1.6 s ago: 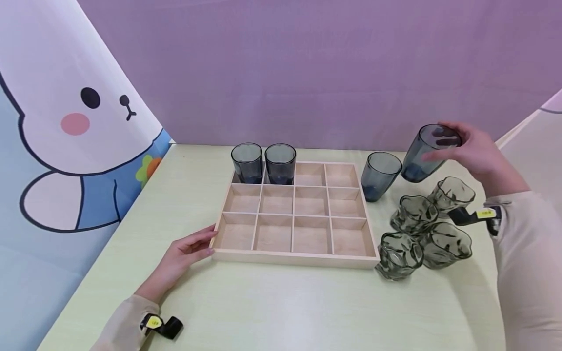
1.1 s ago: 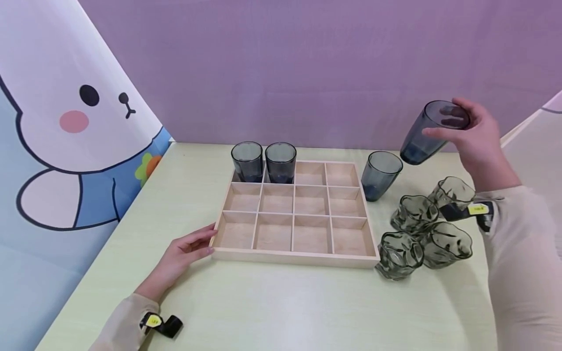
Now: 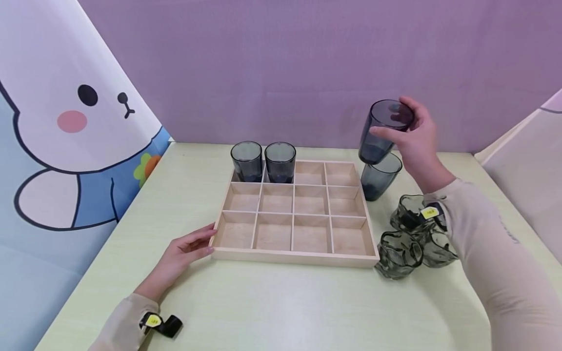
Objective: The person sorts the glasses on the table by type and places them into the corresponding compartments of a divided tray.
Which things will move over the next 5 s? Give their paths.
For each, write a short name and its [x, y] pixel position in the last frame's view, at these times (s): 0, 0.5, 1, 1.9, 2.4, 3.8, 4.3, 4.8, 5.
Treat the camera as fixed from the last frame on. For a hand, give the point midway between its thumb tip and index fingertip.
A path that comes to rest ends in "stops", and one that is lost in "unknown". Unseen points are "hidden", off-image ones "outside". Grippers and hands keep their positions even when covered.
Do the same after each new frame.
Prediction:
tall blue-gray glass: [384, 131] [363, 138] [341, 148] [317, 157] [314, 163] stops
right hand: [384, 113] [361, 122] [338, 134] [314, 145] [310, 155] [317, 148] [333, 142] [353, 144] [361, 144]

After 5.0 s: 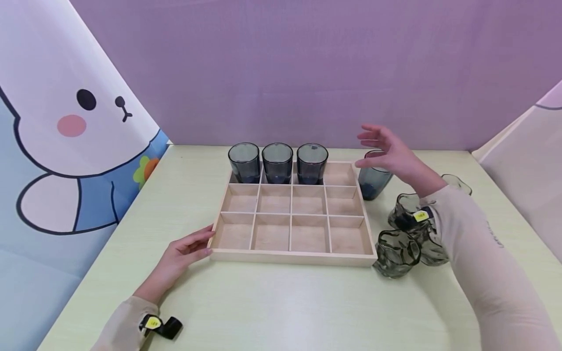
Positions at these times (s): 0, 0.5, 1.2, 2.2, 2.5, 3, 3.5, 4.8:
tall blue-gray glass: [375, 175] [375, 175] [375, 175] [374, 175] [374, 175] [377, 177] [378, 169] [373, 152]
right hand: [358, 144] [380, 147] [383, 161] [376, 162] [376, 163] [378, 166] [380, 158] [377, 141]

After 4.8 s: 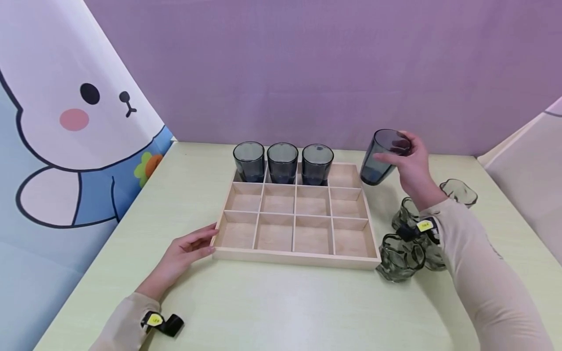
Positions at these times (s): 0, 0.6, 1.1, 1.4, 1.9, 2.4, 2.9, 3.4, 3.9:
tall blue-gray glass: [384, 157] [373, 156] [363, 157] [358, 158] [354, 161] [352, 165] stops
right hand: [385, 144] [372, 144] [361, 146] [357, 148] [353, 153] [350, 158] [348, 159] [349, 159] [356, 157]

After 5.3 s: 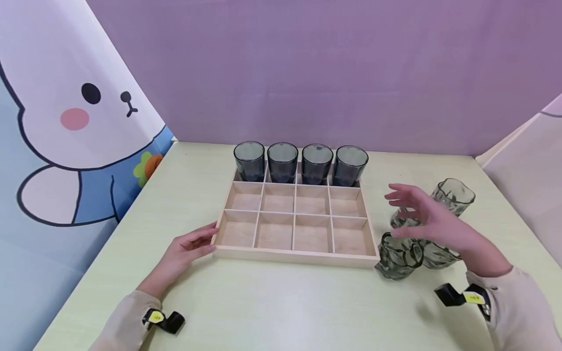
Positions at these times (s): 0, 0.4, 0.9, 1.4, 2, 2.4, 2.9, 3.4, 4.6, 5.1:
short wavy green-gray glass: [400, 256] [400, 256] [400, 256] [400, 256] [404, 252] [408, 238] [402, 224] [382, 213] [320, 199] [298, 193]
right hand: [389, 208] [399, 231] [397, 250] [396, 253] [400, 250] [405, 236] [398, 220] [376, 209] [316, 195] [293, 188]

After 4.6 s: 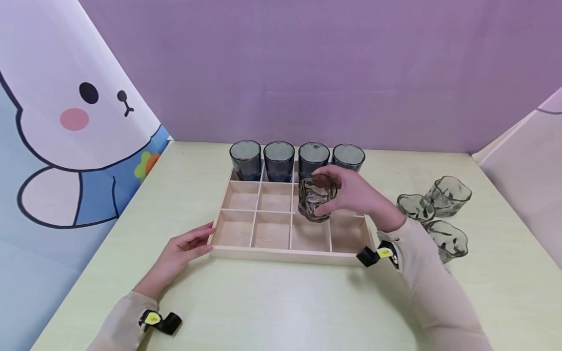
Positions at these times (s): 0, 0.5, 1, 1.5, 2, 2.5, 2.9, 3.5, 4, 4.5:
short wavy green-gray glass: [317, 198] [295, 192] [277, 189] [260, 188] [247, 186] [240, 185] [239, 189] [240, 192] stops
right hand: [312, 193] [289, 187] [270, 183] [253, 181] [241, 180] [233, 178] [232, 184] [235, 191] stops

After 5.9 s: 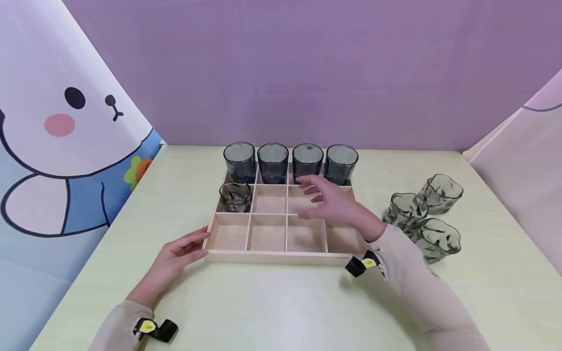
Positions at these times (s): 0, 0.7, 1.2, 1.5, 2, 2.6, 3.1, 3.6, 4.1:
right hand: [296, 196] [339, 205] [373, 210] [397, 210] [429, 213] [433, 233] [432, 238] [437, 243] [435, 241]

